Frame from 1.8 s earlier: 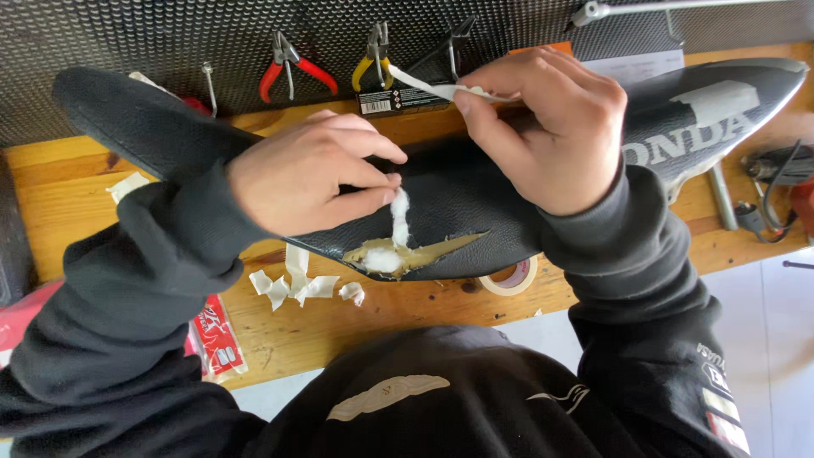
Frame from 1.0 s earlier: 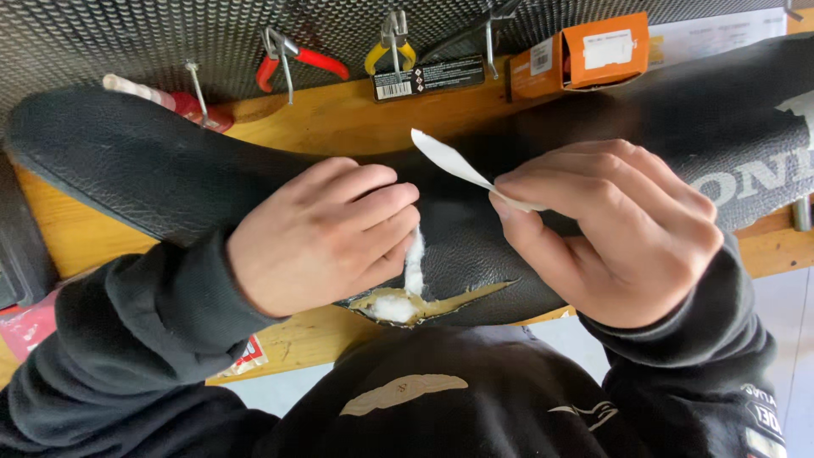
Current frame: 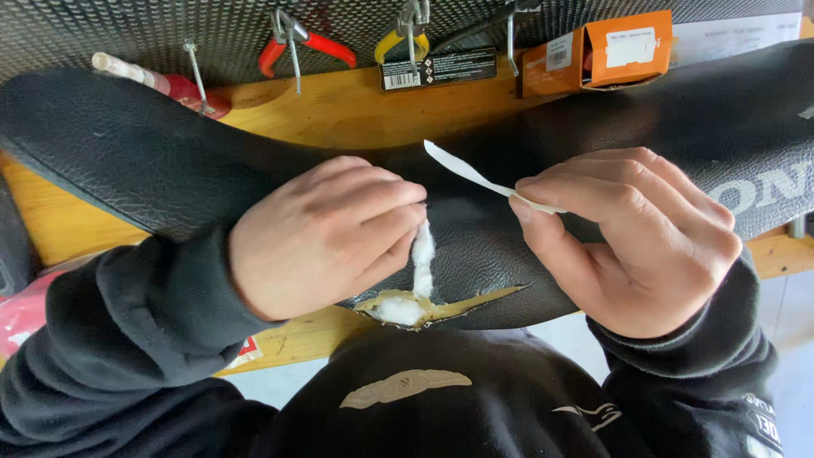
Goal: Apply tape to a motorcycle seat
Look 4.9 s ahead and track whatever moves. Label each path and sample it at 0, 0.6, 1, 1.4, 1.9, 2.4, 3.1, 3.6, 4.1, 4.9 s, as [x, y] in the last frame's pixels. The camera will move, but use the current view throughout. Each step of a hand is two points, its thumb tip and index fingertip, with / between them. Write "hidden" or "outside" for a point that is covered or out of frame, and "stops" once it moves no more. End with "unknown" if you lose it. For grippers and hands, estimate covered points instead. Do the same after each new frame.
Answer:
strip of masking tape: [483, 181] [480, 184] [474, 188] [473, 194] [473, 196] [441, 216] [431, 231] [419, 233] [415, 238] [411, 248]
left hand: [416, 228]/[409, 227] [412, 211]/[436, 186] [428, 246]/[417, 202] [420, 212]/[410, 217] [419, 227]/[401, 236] [398, 154]/[396, 155] [423, 170]/[400, 185] [408, 173]/[390, 181] [419, 168]/[402, 170] [427, 187]/[394, 180]
right hand: [522, 185]/[531, 189] [519, 192]/[524, 195] [508, 197]/[517, 198] [505, 196]/[513, 201] [504, 199]/[513, 206] [476, 233]/[477, 230] [444, 283]/[441, 266] [415, 301]/[419, 287] [406, 306]/[396, 290] [395, 315]/[389, 298]

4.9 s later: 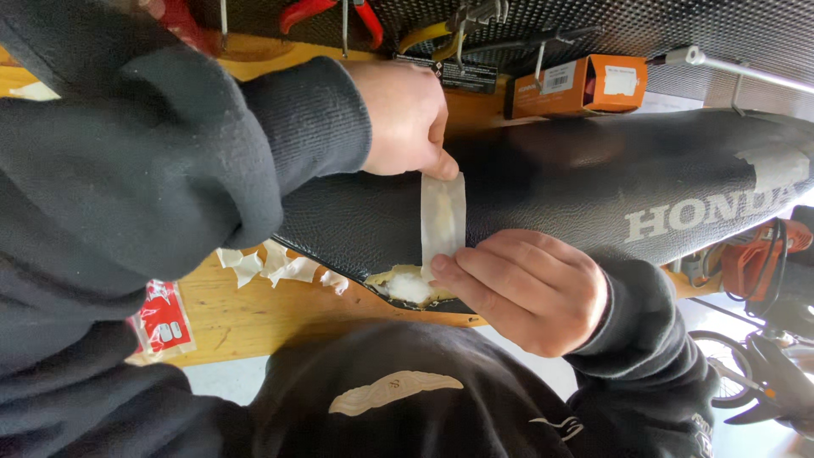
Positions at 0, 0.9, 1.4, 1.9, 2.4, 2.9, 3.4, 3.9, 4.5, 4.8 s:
strip of masking tape: [443, 224] [447, 223] [462, 238] [455, 213] [450, 216] [447, 216] [438, 222] stops
left hand: [452, 172]/[415, 161] [464, 158]/[411, 148] [437, 269]/[459, 240] [438, 239]/[454, 227] [439, 246]/[442, 231] [440, 253]/[420, 248] [432, 245]/[398, 255] [433, 254]/[413, 253] [439, 276]/[404, 264] [431, 274]/[397, 263]
right hand: [441, 282]/[441, 262] [440, 283]/[445, 267] [462, 300]/[466, 280] [482, 256]/[468, 235] [478, 266]/[458, 237] [468, 267]/[454, 246] [456, 256]/[443, 245] [459, 275]/[440, 249] [502, 242]/[489, 227] [503, 255]/[485, 245]

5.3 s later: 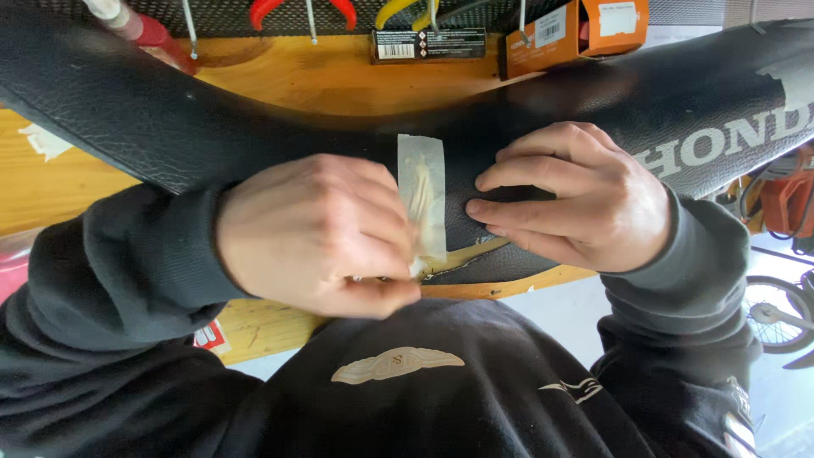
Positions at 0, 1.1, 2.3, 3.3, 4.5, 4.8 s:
strip of masking tape: [424, 197] [426, 187] [435, 204] [434, 193] [407, 212] [407, 218]
left hand: [426, 291]/[386, 272] [421, 242]/[412, 226] [413, 276]/[415, 245] [414, 292]/[401, 259] [467, 251]/[459, 172] [476, 308]/[484, 179]
right hand: [492, 218]/[475, 208] [452, 234]/[431, 231] [451, 269]/[436, 243] [447, 301]/[427, 259] [487, 331]/[491, 260] [506, 345]/[505, 266]

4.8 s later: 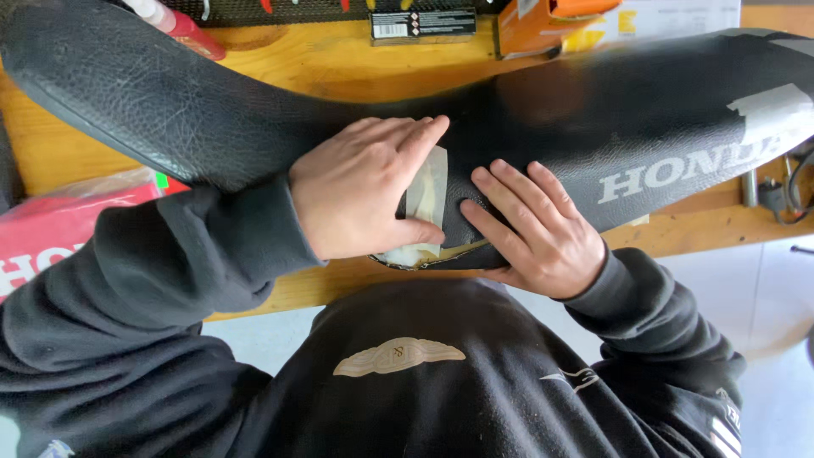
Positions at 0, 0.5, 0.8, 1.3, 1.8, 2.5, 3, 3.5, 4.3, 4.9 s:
strip of masking tape: [426, 198] [420, 211] [420, 211] [420, 211] [420, 211] [409, 229] [394, 229] [394, 229] [384, 247] [377, 245]
black Honda motorcycle seat: [466, 176] [464, 194] [464, 202] [465, 217] [479, 236] [451, 223] stops
left hand: [440, 244]/[445, 118] [266, 195]/[210, 151] [277, 291]/[224, 260] [295, 392]/[256, 373] [345, 441]/[340, 394] [492, 311]/[498, 300] [493, 296]/[492, 294] [488, 292]/[484, 284] [468, 322]/[488, 327] [474, 313]/[488, 327]
right hand: [466, 279]/[467, 203] [478, 314]/[465, 251] [476, 304]/[486, 262] [513, 279]/[589, 294] [539, 305]/[605, 313] [502, 312]/[505, 304] [466, 301]/[459, 307] [454, 308]/[453, 314] [450, 350]/[449, 354] [451, 391]/[452, 393]

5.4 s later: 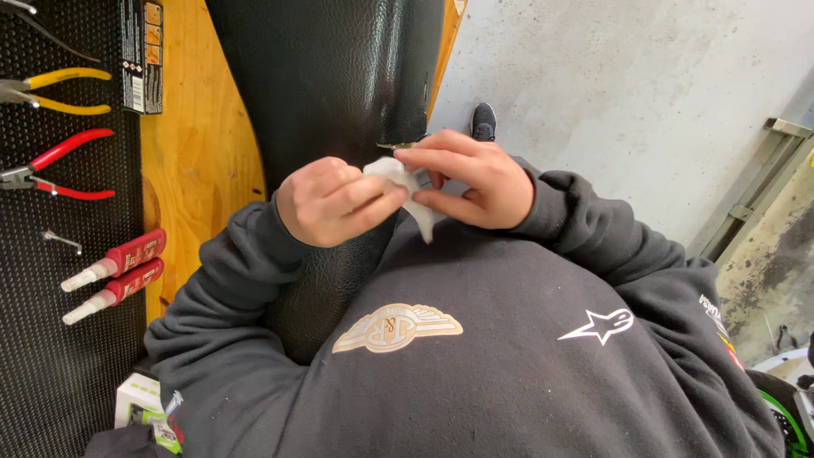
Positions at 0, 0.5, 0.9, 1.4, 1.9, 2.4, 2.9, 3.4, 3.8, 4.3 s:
strip of masking tape: [407, 191] [394, 202] [400, 206] [384, 165] [394, 182] [384, 185] [382, 173] [354, 142] [369, 155] [369, 153]
strip of white cotton: [389, 172] hidden hidden hidden [396, 181] [384, 167] [371, 153] [357, 138] [371, 149] [373, 147]
left hand: [389, 193]/[404, 198] [390, 195]/[407, 198] [390, 168]/[395, 171] [379, 146]/[372, 150] [385, 160]/[371, 153] [386, 161]/[388, 155] [378, 152]/[380, 151] [343, 116]/[350, 119] [358, 130]/[364, 125] [368, 133]/[356, 110]
right hand: [415, 189]/[401, 159] [407, 194]/[399, 184] [409, 198]/[408, 196] [424, 181]/[429, 182] [412, 188]/[425, 190] [394, 178]/[383, 171] [389, 170]/[388, 174] [406, 206]/[402, 204] [376, 194]/[374, 167] [391, 200]/[389, 196]

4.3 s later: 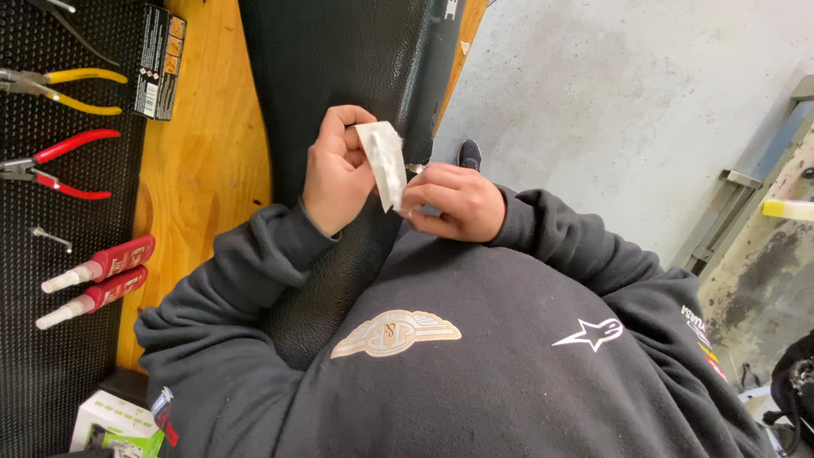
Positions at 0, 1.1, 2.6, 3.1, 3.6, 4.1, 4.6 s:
strip of masking tape: [384, 164] [253, 52] [262, 53] [260, 136] [273, 131] [270, 136] [265, 135]
black Honda motorcycle seat: [356, 120] [362, 123] [382, 131] [380, 134] stops
strip of white cotton: [388, 159] hidden [265, 54] [262, 136] [275, 131] [273, 135] [268, 134]
left hand: [383, 147]/[374, 125] [253, 77]/[218, 62] [279, 101]/[244, 91] [264, 113]/[245, 114] [252, 115]/[253, 114] stops
right hand: [403, 208]/[401, 205] [429, 136]/[434, 141] [437, 199]/[440, 191] [435, 207]/[435, 201] [446, 197]/[429, 200] [434, 204]/[433, 196] [446, 209]/[467, 196]

